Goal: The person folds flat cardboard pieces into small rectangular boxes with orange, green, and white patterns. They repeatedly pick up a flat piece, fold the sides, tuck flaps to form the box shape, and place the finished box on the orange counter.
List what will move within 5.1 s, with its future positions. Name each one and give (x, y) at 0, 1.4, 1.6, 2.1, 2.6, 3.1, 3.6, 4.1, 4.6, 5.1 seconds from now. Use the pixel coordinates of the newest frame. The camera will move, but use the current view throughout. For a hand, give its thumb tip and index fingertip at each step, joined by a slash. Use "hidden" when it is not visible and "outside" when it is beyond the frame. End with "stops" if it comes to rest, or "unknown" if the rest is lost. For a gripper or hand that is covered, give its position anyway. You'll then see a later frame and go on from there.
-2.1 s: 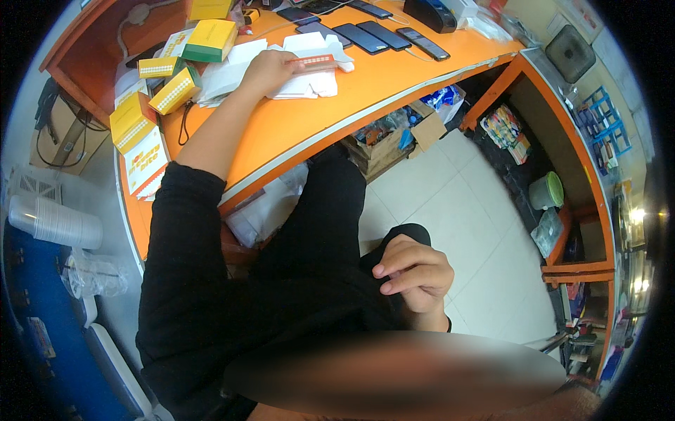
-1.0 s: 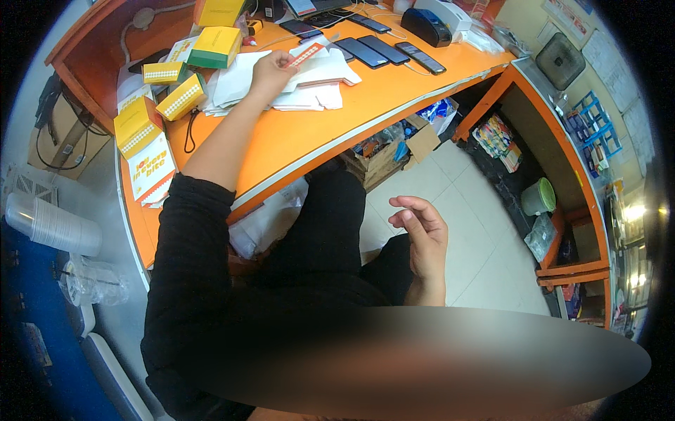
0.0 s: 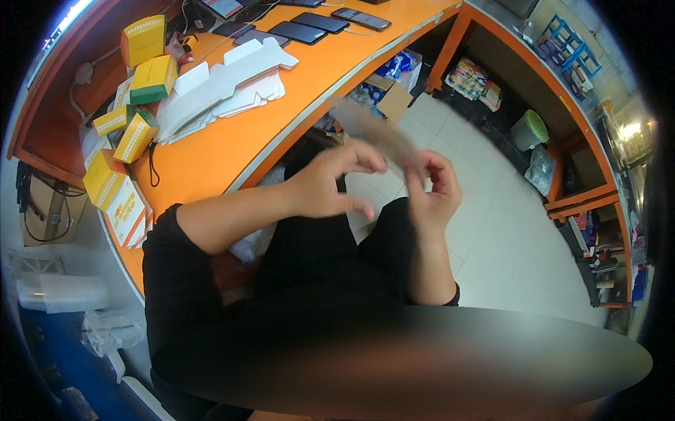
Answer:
printed cardboard food box: (378, 135) (365, 152) (374, 152) (372, 184) (389, 155) (389, 157) (399, 162) (373, 167) (377, 113) (337, 124)
left hand: (365, 217)/(370, 177) (373, 170)/(381, 156) (373, 176)/(375, 145) (356, 145)/(355, 135) (369, 187)/(367, 173) (372, 177)/(360, 171) (379, 198)/(377, 188) (378, 194)/(375, 162) (373, 191)/(350, 189) (366, 147)/(363, 144)
right hand: (409, 161)/(416, 155) (370, 186)/(379, 164) (366, 181)/(391, 136) (452, 166)/(457, 142) (413, 162)/(410, 154) (388, 171)/(392, 166) (396, 182)/(406, 174) (366, 205)/(367, 188) (397, 169)/(381, 160) (370, 183)/(371, 171)

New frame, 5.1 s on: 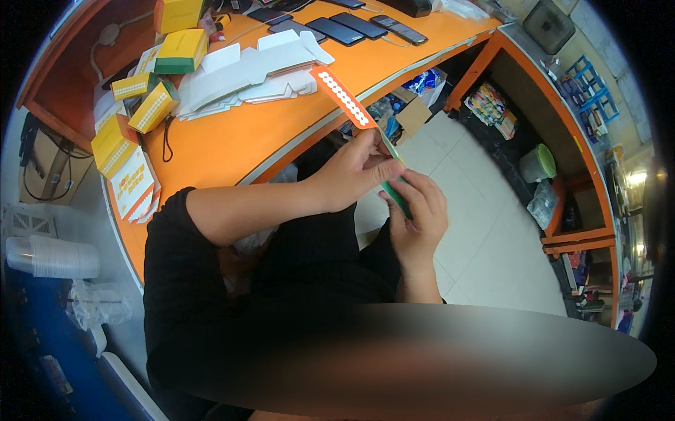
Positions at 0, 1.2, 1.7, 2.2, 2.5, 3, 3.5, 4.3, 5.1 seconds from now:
printed cardboard food box: (371, 132) (342, 166) (413, 136) (443, 182) (431, 161) (434, 203) (413, 187) (408, 172) (383, 217)
left hand: (398, 161)/(393, 156) (382, 175)/(389, 160) (389, 148)/(404, 146) (390, 205)/(410, 154) (391, 191)/(404, 164) (394, 175)/(397, 169) (394, 178)/(396, 152) (385, 192)/(399, 182) (389, 189)/(388, 182)
right hand: (391, 195)/(397, 184) (403, 191)/(409, 186) (451, 176)/(445, 162) (394, 186)/(409, 169) (426, 174)/(439, 160) (410, 195)/(414, 169) (395, 208)/(394, 176) (440, 188)/(409, 171) (402, 184)/(403, 185)

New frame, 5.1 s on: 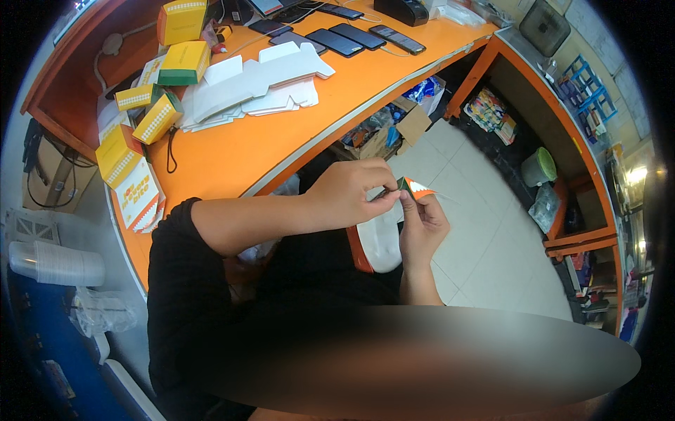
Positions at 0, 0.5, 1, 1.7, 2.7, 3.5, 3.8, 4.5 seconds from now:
printed cardboard food box: (385, 226) (389, 226) (383, 229) (385, 226) (375, 215) (382, 216) (378, 217) (399, 194)
left hand: (390, 199)/(389, 192) (395, 199)/(393, 192) (403, 202)/(404, 176) (396, 236)/(419, 195) (382, 153)/(391, 156) (397, 188)/(403, 184) (401, 205)/(406, 196) (404, 211)/(414, 195)
right hand: (403, 193)/(404, 194) (403, 197)/(400, 194) (402, 204)/(406, 199) (396, 219)/(393, 205) (424, 199)/(427, 194) (409, 206)/(420, 203) (403, 205)/(415, 202) (406, 204)/(412, 201)

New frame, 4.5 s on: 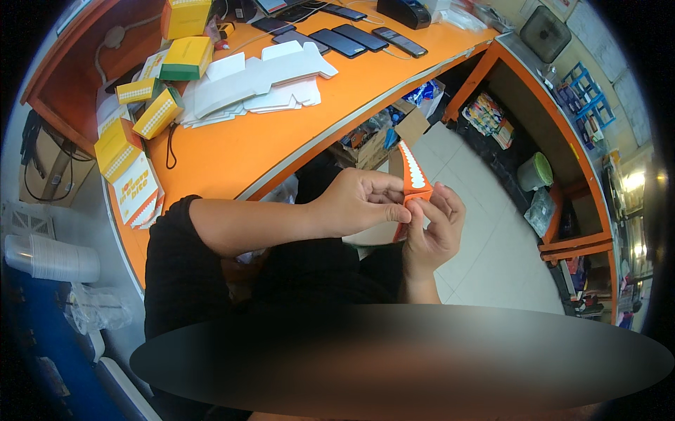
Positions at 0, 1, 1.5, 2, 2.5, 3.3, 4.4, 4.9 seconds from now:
printed cardboard food box: (401, 195) (383, 203) (377, 209) (379, 242) (361, 247) (418, 186) (193, 44) (196, 75)
left hand: (406, 211)/(415, 195) (398, 189)/(407, 186) (400, 191)/(409, 184) (398, 229)/(418, 209) (398, 200)/(396, 197) (401, 253)/(419, 161) (196, 23)/(182, 11) (252, 91)/(253, 81)
right hand: (407, 205)/(414, 202) (405, 201)/(417, 194) (404, 206)/(406, 200) (407, 205)/(413, 189) (410, 212)/(400, 224) (415, 187)/(426, 171) (425, 182)/(431, 165) (406, 189)/(406, 173)

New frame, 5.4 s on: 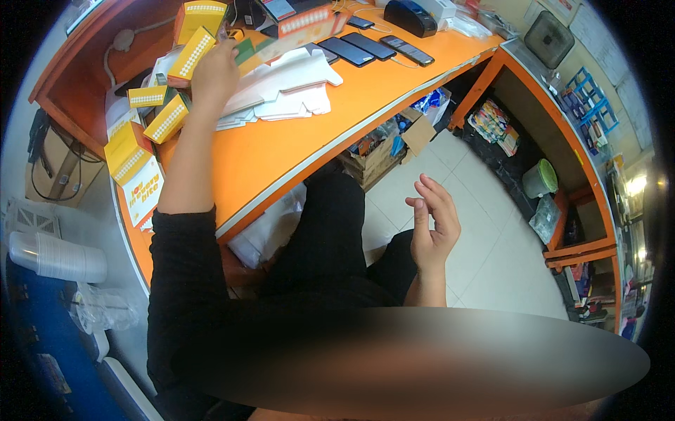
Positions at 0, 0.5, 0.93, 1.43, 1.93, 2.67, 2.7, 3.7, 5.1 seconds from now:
printed cardboard food box: (276, 40) (367, 147) (400, 182) (418, 179) (416, 182) (430, 199) (430, 193) (390, 216) (446, 162)
left hand: (234, 56)/(237, 47) (387, 191)/(393, 193) (390, 190)/(398, 147) (396, 200)/(388, 190) (400, 203)/(392, 195) (393, 177)/(393, 152) (392, 173)/(389, 152) (393, 174)/(395, 173) (385, 155)/(396, 141)
right hand: (418, 199)/(416, 186) (389, 209)/(390, 179) (376, 226)/(394, 184) (418, 195)/(422, 193) (402, 199)/(407, 191) (460, 191)/(475, 185) (459, 190)/(474, 185) (413, 202)/(420, 198) (451, 205)/(444, 182)

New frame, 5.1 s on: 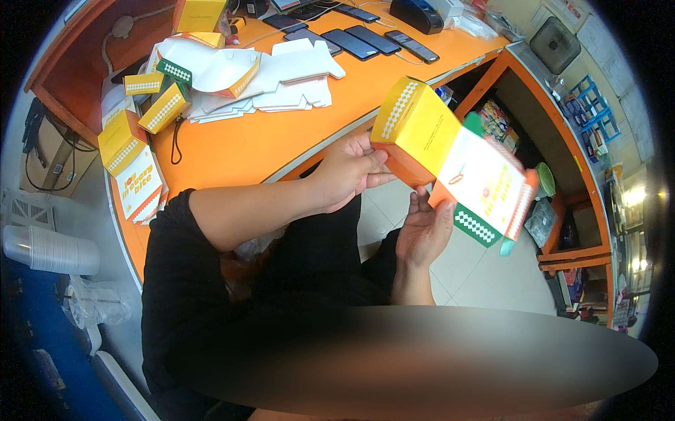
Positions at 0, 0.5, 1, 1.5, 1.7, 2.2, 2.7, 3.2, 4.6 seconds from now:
printed cardboard food box: (448, 163) (437, 173) (423, 215) (428, 217) (430, 206) (427, 179) (367, 169) (355, 160) (371, 203)
left hand: (387, 153)/(398, 138) (388, 201)/(401, 177) (398, 188)/(390, 185) (398, 187)/(395, 190) (401, 194)/(409, 178) (394, 176)/(399, 151) (404, 222)/(403, 179) (393, 200)/(403, 171) (391, 181)/(388, 175)
right hand: (451, 207)/(445, 182) (416, 190)/(418, 178) (399, 194)/(405, 180) (411, 187)/(420, 177) (407, 194)/(413, 183) (431, 179)/(430, 177) (409, 200)/(415, 203) (414, 199)/(420, 201) (411, 196)/(415, 184)

